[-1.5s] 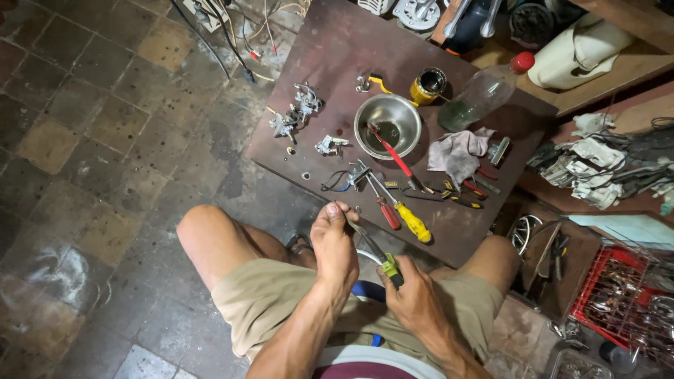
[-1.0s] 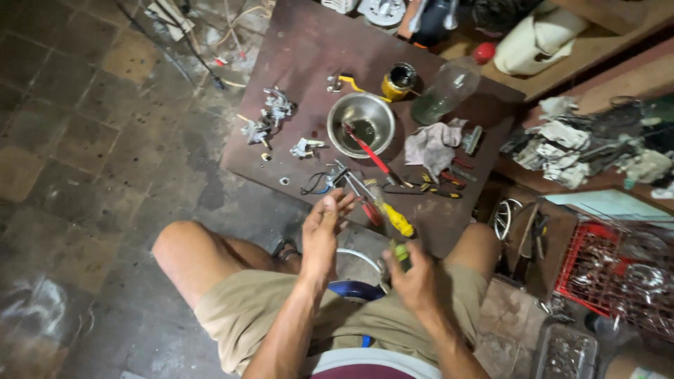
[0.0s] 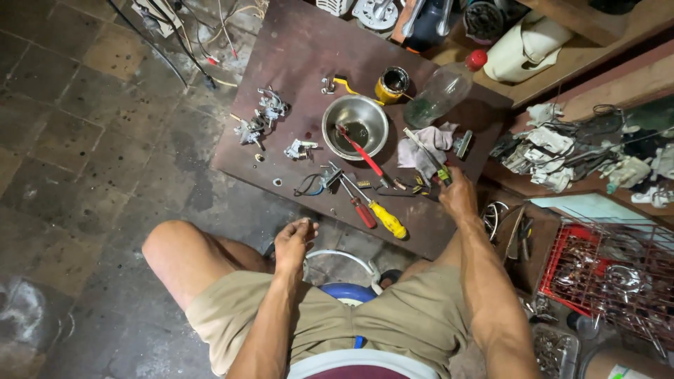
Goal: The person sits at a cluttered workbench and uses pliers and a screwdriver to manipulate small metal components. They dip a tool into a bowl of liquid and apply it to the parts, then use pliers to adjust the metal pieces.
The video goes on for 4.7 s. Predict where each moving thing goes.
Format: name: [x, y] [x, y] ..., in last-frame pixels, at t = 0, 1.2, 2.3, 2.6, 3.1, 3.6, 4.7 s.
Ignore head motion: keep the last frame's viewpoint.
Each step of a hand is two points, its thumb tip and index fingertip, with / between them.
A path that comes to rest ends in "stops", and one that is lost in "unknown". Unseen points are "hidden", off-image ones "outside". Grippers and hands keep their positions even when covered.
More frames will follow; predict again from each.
green-handled pliers: [442, 173] [443, 214] [411, 247] [412, 249] [417, 256] [413, 261] [407, 248]
black and yellow pliers: [419, 188] [418, 217] [356, 227] [354, 232] [344, 232] [341, 236] [333, 228]
flat metal strip: [416, 140] [439, 158] [355, 206] [355, 206] [357, 215] [356, 218] [350, 212]
left hand: [307, 221]/[310, 220] [394, 224]/[389, 218] [354, 244]/[356, 233] [354, 245]/[347, 247] [345, 244]/[349, 225] [339, 249]/[348, 231] [334, 241]/[333, 230]
right hand: [437, 182]/[443, 173] [410, 233]/[435, 223] [411, 259]/[416, 235] [409, 260]/[412, 241] [415, 266]/[417, 243] [409, 269]/[408, 255] [412, 268]/[412, 221]

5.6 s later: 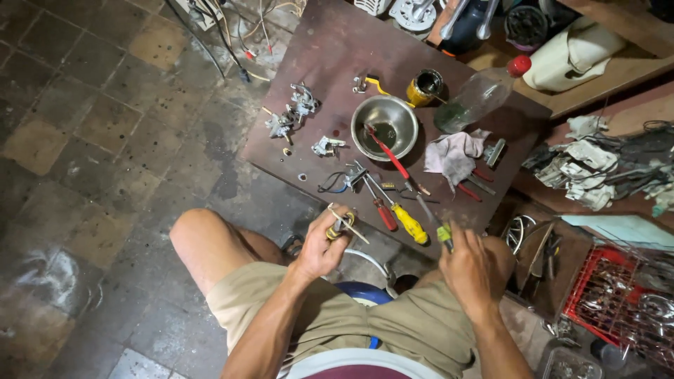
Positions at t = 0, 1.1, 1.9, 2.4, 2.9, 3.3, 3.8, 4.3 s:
green-handled pliers: [442, 232] [451, 204] [451, 204] [451, 204] [451, 204] [451, 204] hidden hidden
black and yellow pliers: [336, 228] [366, 224] [390, 218] [404, 206] [415, 195] stops
flat metal strip: [348, 224] [392, 223] [462, 201] [468, 213] [428, 205] [404, 191] [389, 132] [381, 123]
metal valve body with rectangular flange: [355, 176] [355, 176] [355, 176] [355, 176] [355, 176] [353, 170] [330, 183] [310, 194]
red-handled brush: [393, 157] [393, 157] [393, 157] [393, 157] [393, 157] [393, 157] [393, 157] [382, 125]
left hand: [343, 231]/[353, 220] [370, 229]/[372, 217] [415, 230]/[405, 225] [433, 199]/[425, 181] [372, 192]/[354, 185] [352, 185]/[350, 175] [322, 191]/[323, 179] [302, 200]/[306, 186]
right hand: [442, 251]/[452, 219] [403, 232]/[407, 219] [457, 213]/[453, 212] [466, 226]/[465, 224] [431, 220]/[435, 214] [405, 199]/[413, 193] [391, 141]/[391, 138] [380, 142]/[387, 135]

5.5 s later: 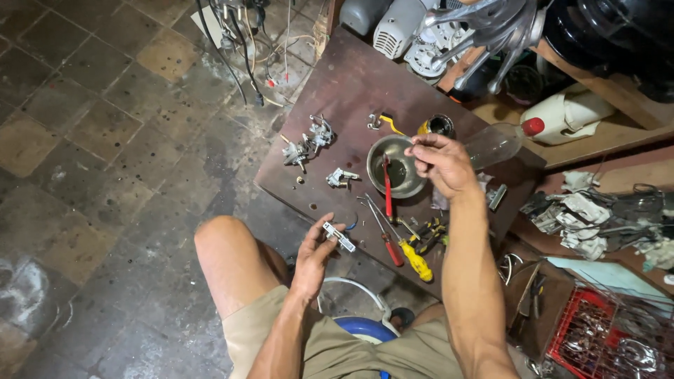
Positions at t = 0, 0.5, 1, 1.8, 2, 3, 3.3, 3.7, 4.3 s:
flat metal strip: [410, 141] [408, 168] [407, 196] [407, 236] hidden hidden hidden hidden hidden
metal valve body with rectangular flange: [338, 237] [336, 242] [348, 236] [367, 235] [385, 243] [397, 257] [398, 256] stops
left hand: [334, 240]/[330, 214] [345, 252]/[333, 215] [356, 245]/[349, 217] [375, 256]/[364, 222] [389, 263]/[384, 226] [396, 266]/[398, 230] [394, 267]/[396, 233] [397, 265]/[399, 231] [404, 262]/[403, 234]
right hand: [413, 150]/[414, 140] [412, 179]/[408, 168] [410, 203]/[413, 189] [409, 235]/[413, 225] [413, 250]/[414, 241] [417, 263]/[408, 261] [418, 264]/[407, 258] [417, 258]/[415, 258] [418, 251]/[413, 254]

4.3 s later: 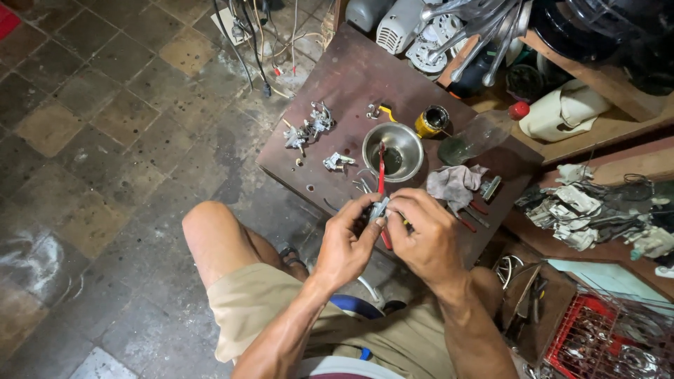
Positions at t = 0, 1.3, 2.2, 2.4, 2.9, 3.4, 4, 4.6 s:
metal valve body with rectangular flange: [378, 211] [329, 216] [367, 220] [370, 219] [376, 223] [375, 222] [376, 224] [351, 210]
left hand: [382, 221]/[382, 195] [334, 214]/[328, 208] [367, 213]/[360, 207] [370, 212]/[363, 207] [378, 214]/[372, 210] [378, 213]/[371, 208] [377, 215]/[372, 210] [347, 202]/[344, 200]
right hand: [393, 207]/[387, 209] [398, 209]/[400, 203] [386, 234]/[386, 229] [390, 231]/[387, 224] [383, 225]/[384, 214] [383, 220]/[386, 211] [381, 218]/[385, 211] [402, 219]/[405, 202]

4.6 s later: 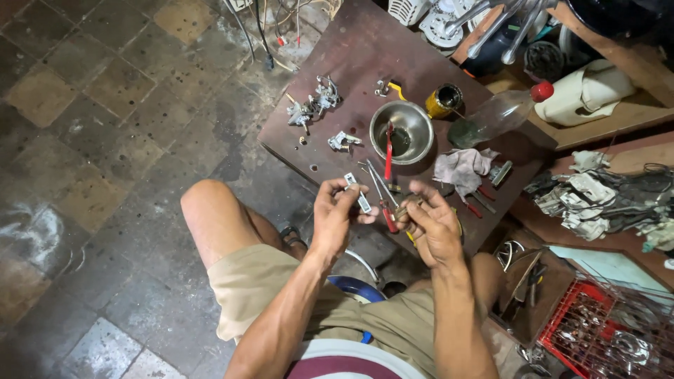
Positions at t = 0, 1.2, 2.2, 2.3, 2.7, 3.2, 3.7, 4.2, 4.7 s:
metal valve body with rectangular flange: [357, 194] [333, 180] [344, 178] [345, 178] [344, 182] [348, 187] [350, 188] [357, 191] [361, 183]
left hand: [354, 185]/[351, 183] [329, 175]/[323, 173] [342, 172]/[335, 170] [342, 172]/[335, 170] [342, 179]/[334, 175] [347, 181]/[339, 179] [347, 181]/[339, 178] [354, 183]/[347, 180] [359, 175]/[353, 173]
right hand: [410, 205]/[414, 186] [473, 257]/[469, 263] [467, 261]/[465, 268] [465, 260]/[464, 267] [471, 262]/[466, 264] [463, 262]/[466, 266] stops

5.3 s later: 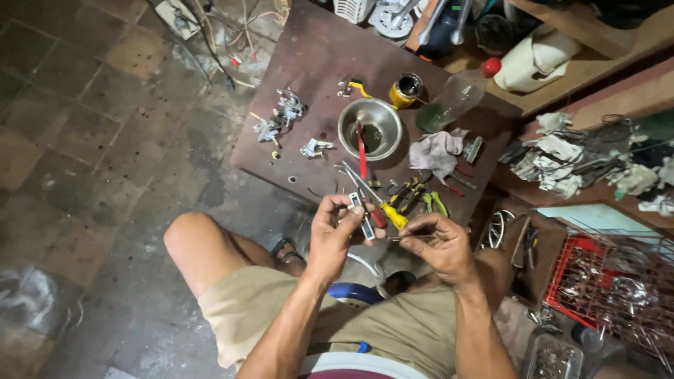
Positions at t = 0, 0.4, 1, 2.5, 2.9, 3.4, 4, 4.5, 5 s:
flat metal strip: [411, 238] [401, 231] [375, 236] [375, 228] [377, 233] [377, 233] [361, 229] [358, 235] [347, 227]
metal valve body with rectangular flange: [361, 216] [348, 221] [365, 231] [368, 233] [370, 238] [370, 239] [364, 234] [367, 238] [355, 234]
left hand: [360, 207]/[354, 200] [347, 213]/[341, 205] [369, 227]/[362, 219] [385, 244]/[374, 223] [385, 250]/[378, 227] [380, 253]/[374, 232] [362, 219]/[363, 221] [363, 220]/[364, 222] [347, 208]/[363, 215]
right hand: [403, 239]/[410, 225] [403, 231]/[406, 217] [371, 228]/[370, 207] [370, 229]/[369, 206] [366, 238]/[368, 218] [371, 235]/[372, 217] [367, 254]/[363, 199] [349, 265]/[359, 208] [364, 262]/[372, 192]

